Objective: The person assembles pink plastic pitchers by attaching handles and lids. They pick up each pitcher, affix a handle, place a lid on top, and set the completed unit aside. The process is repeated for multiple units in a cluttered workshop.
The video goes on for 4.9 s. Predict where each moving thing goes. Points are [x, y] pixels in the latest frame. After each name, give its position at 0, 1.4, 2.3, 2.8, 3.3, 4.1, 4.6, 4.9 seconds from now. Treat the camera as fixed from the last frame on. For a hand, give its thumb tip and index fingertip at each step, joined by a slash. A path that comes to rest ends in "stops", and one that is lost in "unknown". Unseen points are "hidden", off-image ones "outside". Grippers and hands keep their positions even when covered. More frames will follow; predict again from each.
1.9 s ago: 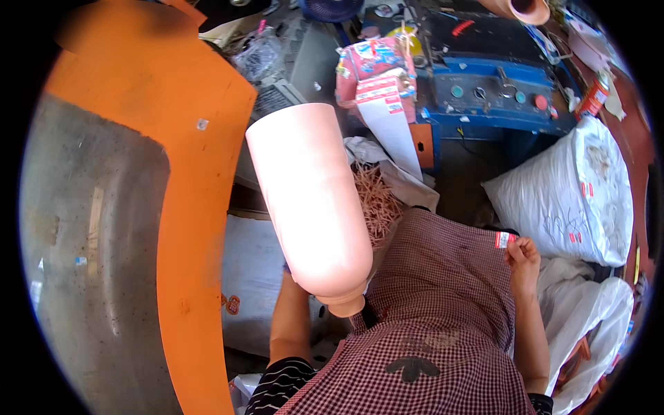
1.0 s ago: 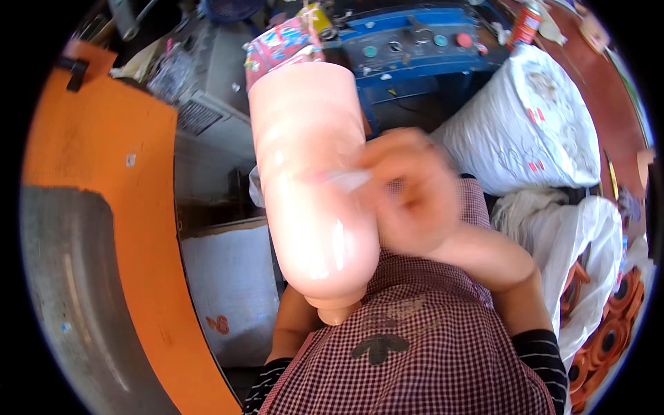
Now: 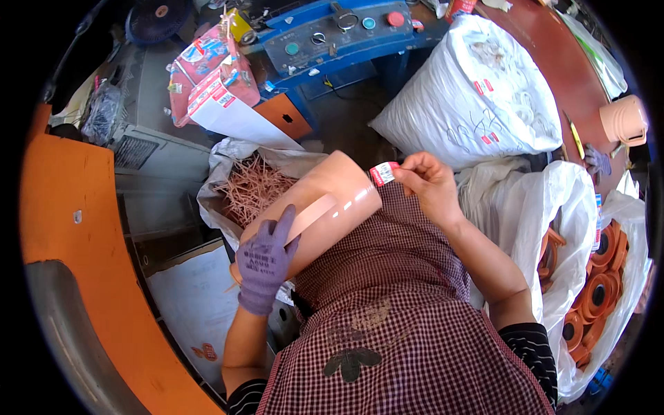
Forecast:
pink plastic pitcher: [311, 216] [314, 217] [300, 209] [248, 178] [254, 255] [242, 258] [169, 220] [298, 180]
red and white sticker: [384, 173] [358, 193] hidden hidden hidden hidden hidden hidden
thin pink plastic sprue: [231, 286] [234, 283] hidden hidden [267, 204] hidden hidden hidden
left hand: [296, 238]/[289, 206] [309, 246]/[307, 213] [214, 235]/[223, 214] [235, 208]/[204, 162] [277, 280]/[273, 203] [221, 269]/[151, 200] [169, 233]/[92, 240] [347, 190]/[292, 143]
right hand: [397, 171]/[403, 173] [365, 191]/[374, 187] [359, 266]/[357, 248] [501, 117]/[494, 103] [280, 304]/[264, 280] [333, 209]/[314, 194] [475, 65]/[477, 66] [517, 34]/[507, 28]

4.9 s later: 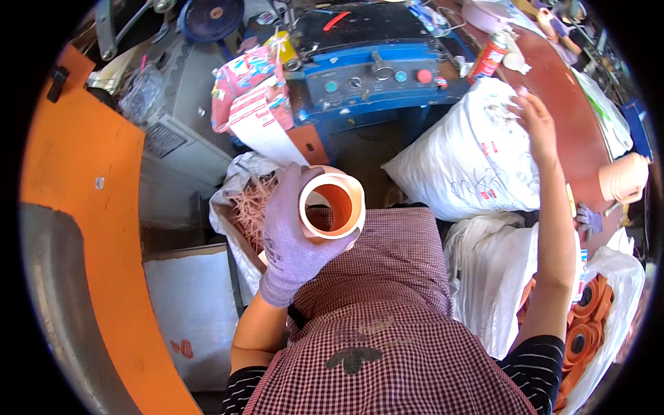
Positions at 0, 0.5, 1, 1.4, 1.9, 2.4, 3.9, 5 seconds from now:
pink plastic pitcher: [327, 210] [320, 225] [331, 223] [274, 232] [249, 234] outside outside outside
pink plastic pitcher: outside outside outside outside outside [485, 256] [501, 244] [380, 184]
left hand: [363, 224]/[328, 180] [368, 250]/[339, 199] [380, 253]/[365, 204] [270, 260]/[230, 212] [225, 265]/[169, 208] [429, 40]/outside [360, 1]/outside [277, 149]/[294, 139]
right hand: [524, 101]/[517, 94] [358, 251]/[348, 247] [380, 259]/[371, 252] [391, 33]/outside [437, 79]/[413, 24] [495, 241]/[513, 202] [486, 232]/[510, 194] [573, 356]/[571, 351]

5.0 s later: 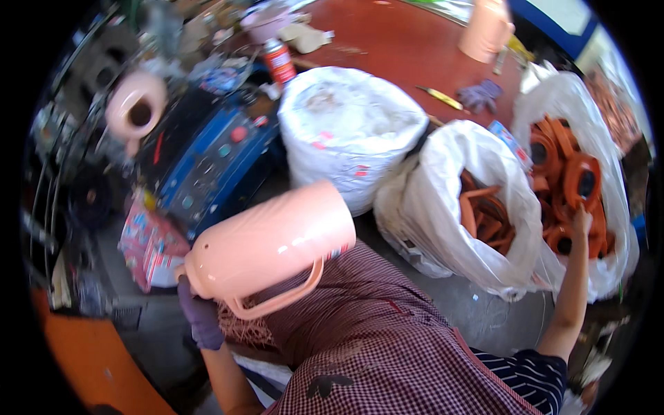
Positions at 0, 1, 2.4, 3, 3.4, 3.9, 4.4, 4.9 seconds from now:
pink plastic pitcher: [270, 244] [231, 305] [258, 311] [221, 343] [191, 346] [258, 321] [251, 301] [337, 80]
round orange lid: [582, 182] [246, 244] hidden hidden hidden hidden hidden hidden
orange U-shaped handle: hidden hidden [463, 145] [191, 229] [206, 224] [227, 213] [197, 207] [193, 83]
left hand: [183, 281]/[189, 263] [245, 344]/[252, 321] [220, 331]/[165, 301] [261, 357]/[206, 332] [278, 340]/[203, 292] [246, 273]/[261, 264] [226, 286]/[240, 273] [187, 158]/[187, 138]
right hand: [576, 197]/[571, 196] [280, 292]/[264, 245] [500, 137]/[503, 137] [235, 251]/[240, 270] [263, 228]/[259, 259] [295, 204]/[318, 236] [296, 220]/[296, 217] [403, 159]/[404, 140]

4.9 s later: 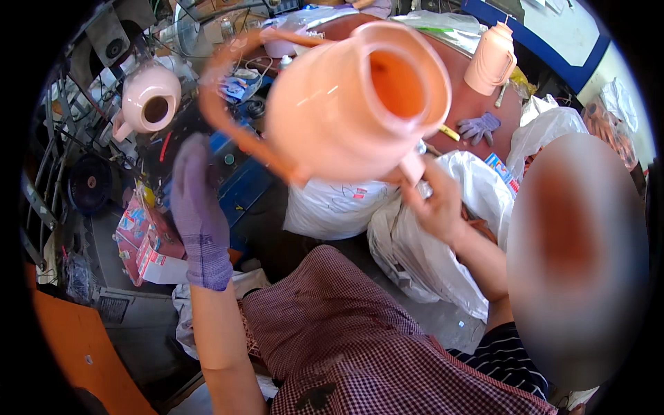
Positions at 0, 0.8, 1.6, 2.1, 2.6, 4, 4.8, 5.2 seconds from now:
pink plastic pitcher: [353, 109] [374, 28] [302, 38] [257, 51] [257, 51] hidden hidden hidden
pink plastic pitcher: outside outside outside [140, 401] [133, 352] hidden [102, 322] [159, 323]
red and white sticker: hidden hidden hidden hidden hidden [228, 288] [236, 287] [245, 278]
left hand: [202, 159]/[202, 139] [235, 361]/[240, 360] [279, 414]/outside [219, 404]/[210, 409] [261, 350]/[221, 313] unknown
right hand: [402, 186]/[404, 169] [398, 47]/[400, 50] [329, 65]/[326, 62] [165, 249]/[157, 245] [169, 246]/[166, 247] [229, 285]/[232, 281] [230, 279]/[231, 270] [238, 273]/[243, 275]

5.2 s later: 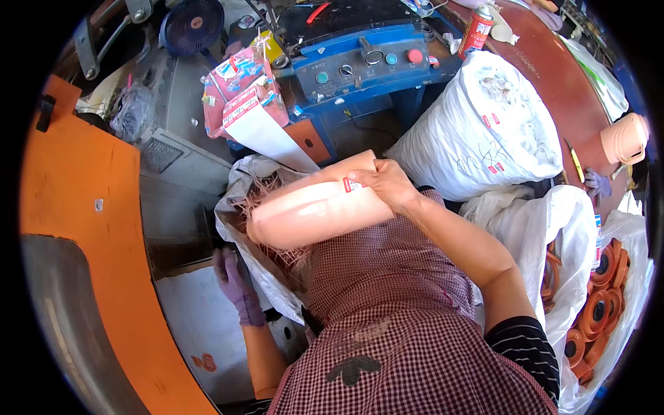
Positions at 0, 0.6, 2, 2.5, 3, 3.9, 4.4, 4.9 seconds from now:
pink plastic pitcher: [320, 205] [328, 218] [203, 226] [360, 210] [351, 223] [250, 268] [269, 253] [250, 247]
left hand: [233, 258]/[224, 247] [225, 197]/[245, 180] [161, 247]/[99, 223] [389, 227]/[335, 167] [400, 235]/[371, 178] [154, 331]/[124, 247] [199, 250]/[182, 226] [193, 263]/[144, 211]
right hand: [350, 175]/[350, 180] [398, 259]/[403, 243] [523, 128]/[521, 124] [514, 121]/[515, 112] [390, 244]/[384, 239] [458, 124]/[446, 123] [421, 40]/[425, 14] [403, 18]/outside

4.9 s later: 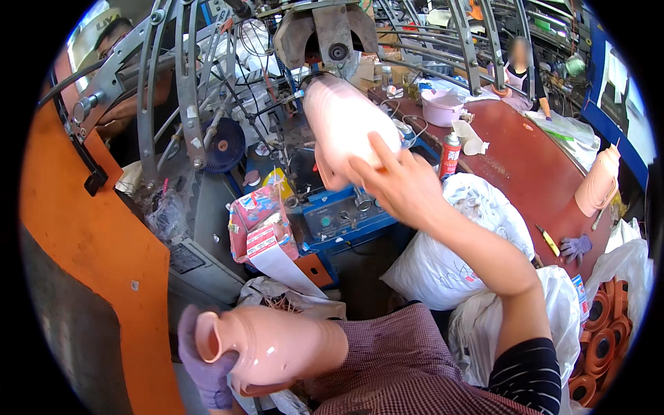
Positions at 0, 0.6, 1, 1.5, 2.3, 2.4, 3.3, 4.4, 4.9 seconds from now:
pink plastic pitcher: [351, 130] [450, 326] [448, 324] [446, 321] [449, 328] [451, 328] [418, 326] [388, 327] [378, 323]
pink plastic pitcher: [275, 348] [359, 129] [333, 107] [336, 106] [335, 109] stops
left hand: [234, 352]/[190, 308] [391, 178]/[395, 154] [351, 141]/[369, 126] [352, 141]/[373, 128] [350, 141]/[369, 128] [354, 139]/[373, 128] [423, 320]/[423, 268] [356, 318]/[347, 283] [327, 297]/[321, 277]
right hand: [380, 185]/[357, 161] [463, 299]/[475, 274] [468, 297]/[479, 273] [465, 297]/[475, 271] [468, 302]/[477, 277] [472, 302]/[480, 276] [610, 334]/[614, 337] [590, 349]/[599, 347] [600, 327]/[608, 320]

